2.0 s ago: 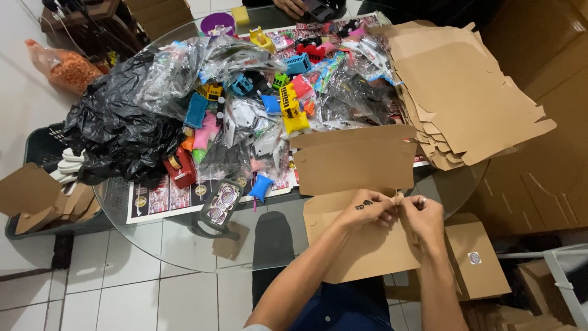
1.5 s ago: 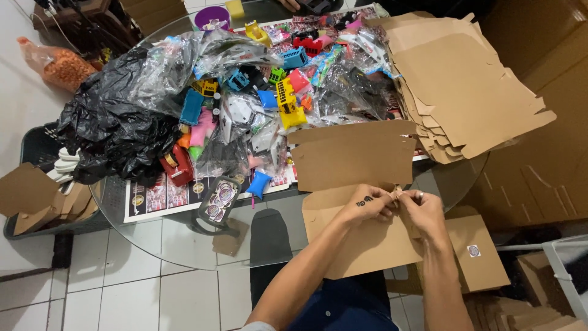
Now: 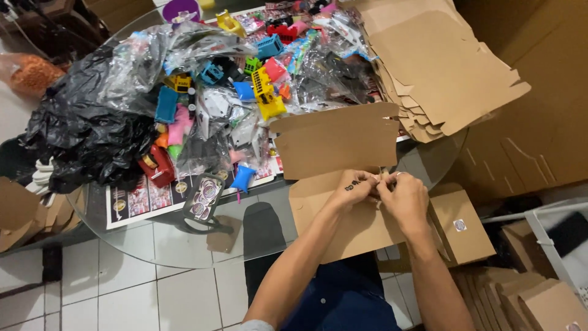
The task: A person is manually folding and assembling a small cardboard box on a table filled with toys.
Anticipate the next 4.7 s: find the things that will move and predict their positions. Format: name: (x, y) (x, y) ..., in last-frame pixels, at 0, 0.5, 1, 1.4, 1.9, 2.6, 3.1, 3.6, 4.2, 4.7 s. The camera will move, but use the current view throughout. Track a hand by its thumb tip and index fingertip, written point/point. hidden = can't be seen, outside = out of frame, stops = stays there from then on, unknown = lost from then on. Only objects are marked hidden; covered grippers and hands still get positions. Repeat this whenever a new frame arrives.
left hand: (379, 180)/(380, 182) (381, 182)/(382, 185) (383, 180)/(383, 183) (383, 181)/(384, 180) (384, 183)/(387, 178) (380, 189)/(388, 175) (381, 198)/(387, 174) (287, 211)/(279, 199) (286, 208)/(276, 191) (290, 206)/(289, 188)
right hand: (384, 183)/(384, 185) (384, 182)/(392, 184) (388, 179)/(387, 183) (389, 182)/(387, 183) (389, 181)/(387, 177) (393, 182)/(391, 180) (390, 179)/(390, 176) (382, 173)/(386, 183) (378, 183)/(375, 171) (379, 174)/(378, 172)

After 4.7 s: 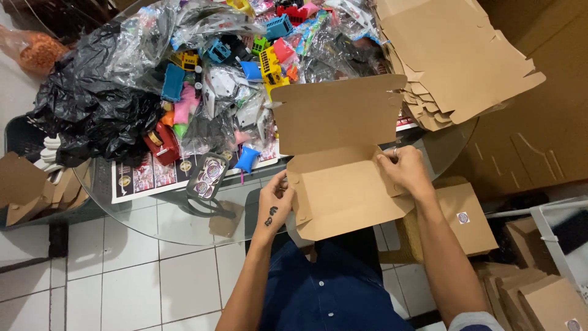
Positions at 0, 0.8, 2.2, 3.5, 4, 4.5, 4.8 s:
brown cardboard box with lid: (342, 156) (339, 153) (343, 148) (356, 174) (355, 177) (353, 171) (349, 169)
left hand: (291, 187)/(291, 169) (288, 182)/(289, 166) (293, 181)/(298, 167) (299, 172)/(300, 176) (295, 174)/(295, 180) (289, 167)/(297, 174) (291, 164)/(296, 174)
right hand: (382, 160)/(381, 158) (376, 150)/(374, 148) (299, 190)/(295, 178) (319, 189)/(320, 171) (314, 180)/(315, 166) (303, 167)/(306, 158) (294, 164)/(299, 157)

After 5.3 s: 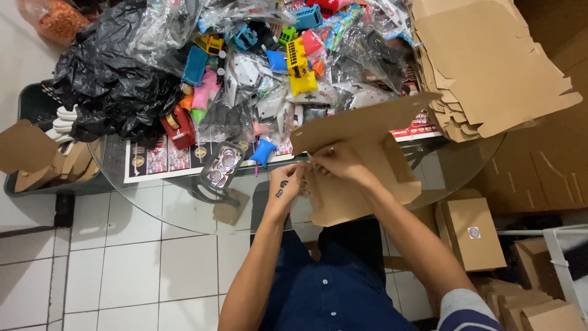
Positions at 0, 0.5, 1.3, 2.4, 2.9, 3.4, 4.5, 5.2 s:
brown cardboard box with lid: (362, 158) (357, 145) (355, 145) (351, 147) (355, 150) (351, 145) (339, 143) (342, 145)
left hand: (306, 168)/(312, 173) (308, 168)/(310, 175) (309, 167)/(310, 178) (313, 166)/(309, 167) (304, 172)/(311, 162) (292, 170)/(301, 161) (315, 207)/(300, 204) (320, 214)/(313, 203)
right hand: (312, 161)/(313, 162) (316, 164)/(316, 165) (313, 163)/(316, 166) (313, 167)/(311, 167) (306, 168)/(314, 174) (301, 163)/(312, 166) (389, 184)/(402, 181) (387, 181)/(391, 177)

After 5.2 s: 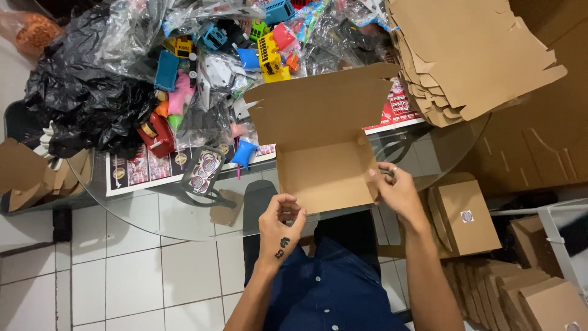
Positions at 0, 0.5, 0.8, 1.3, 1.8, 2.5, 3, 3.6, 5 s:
left hand: (303, 212)/(296, 201) (303, 223)/(311, 212) (300, 213)/(306, 201) (321, 204)/(312, 200) (326, 203)/(320, 196) (319, 180)/(312, 180) (306, 183)/(302, 178) (298, 190)/(305, 176) (308, 187)/(307, 184)
right hand: (370, 173)/(376, 169) (374, 180)/(377, 170) (377, 175)/(381, 168) (381, 165)/(377, 167) (354, 199)/(383, 156) (346, 174)/(350, 167) (350, 188)/(352, 169) (368, 185)/(349, 169) (363, 157)/(367, 150)

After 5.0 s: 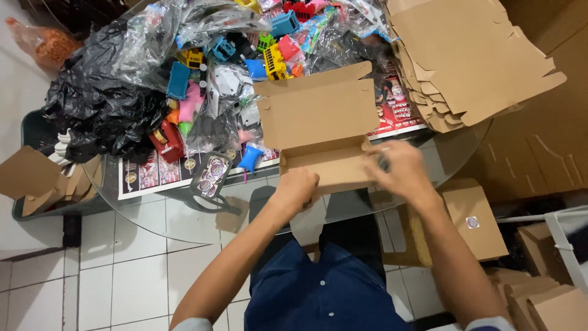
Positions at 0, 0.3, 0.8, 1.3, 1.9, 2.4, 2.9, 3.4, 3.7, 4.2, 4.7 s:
brown cardboard box with lid: (322, 134) (322, 139) (317, 142) (318, 147) (315, 146) (315, 147) (314, 147) (314, 148) (316, 149) (313, 146) (314, 144)
left hand: (311, 191)/(309, 189) (362, 206)/(351, 184) (364, 183)/(359, 187) (363, 190)/(358, 195) (361, 187)/(361, 193) (360, 192)/(359, 195) (360, 186)/(358, 191) (346, 185)/(351, 178) (282, 187)/(279, 180) (278, 195)/(276, 199) (278, 196)/(277, 205)
right hand: (363, 161)/(367, 155) (371, 175)/(376, 171) (373, 178)/(372, 178) (373, 189)/(368, 196) (366, 189)/(363, 191) (366, 191)/(365, 191) (362, 189)/(361, 190) (369, 187)/(375, 203) (364, 186)/(377, 205) (367, 174)/(379, 182) (279, 230)/(283, 211)

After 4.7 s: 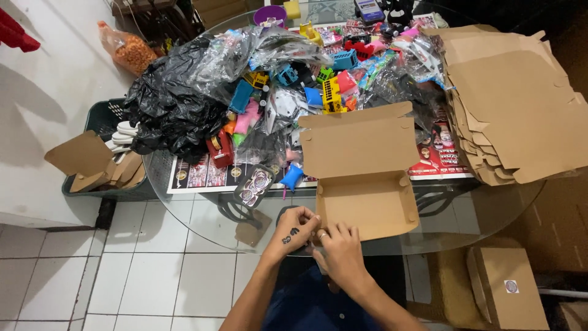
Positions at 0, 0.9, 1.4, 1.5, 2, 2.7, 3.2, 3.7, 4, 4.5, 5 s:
left hand: (318, 216)/(315, 225) (317, 219)/(317, 225) (327, 224)/(330, 228) (326, 225)/(328, 229) (332, 225)/(333, 232) (323, 226)/(328, 230) (326, 222)/(326, 222) (325, 219)/(325, 221) (326, 219)/(325, 219) (322, 222)/(326, 217) (324, 202)/(319, 205)
right hand: (311, 250)/(318, 232) (328, 221)/(336, 225) (338, 220)/(335, 224) (339, 222)/(336, 228) (338, 222)/(338, 232) (336, 225)/(327, 223) (327, 224)/(327, 228) (329, 220)/(328, 227) (327, 219)/(328, 224) (325, 226)/(332, 232) (325, 219)/(329, 226)

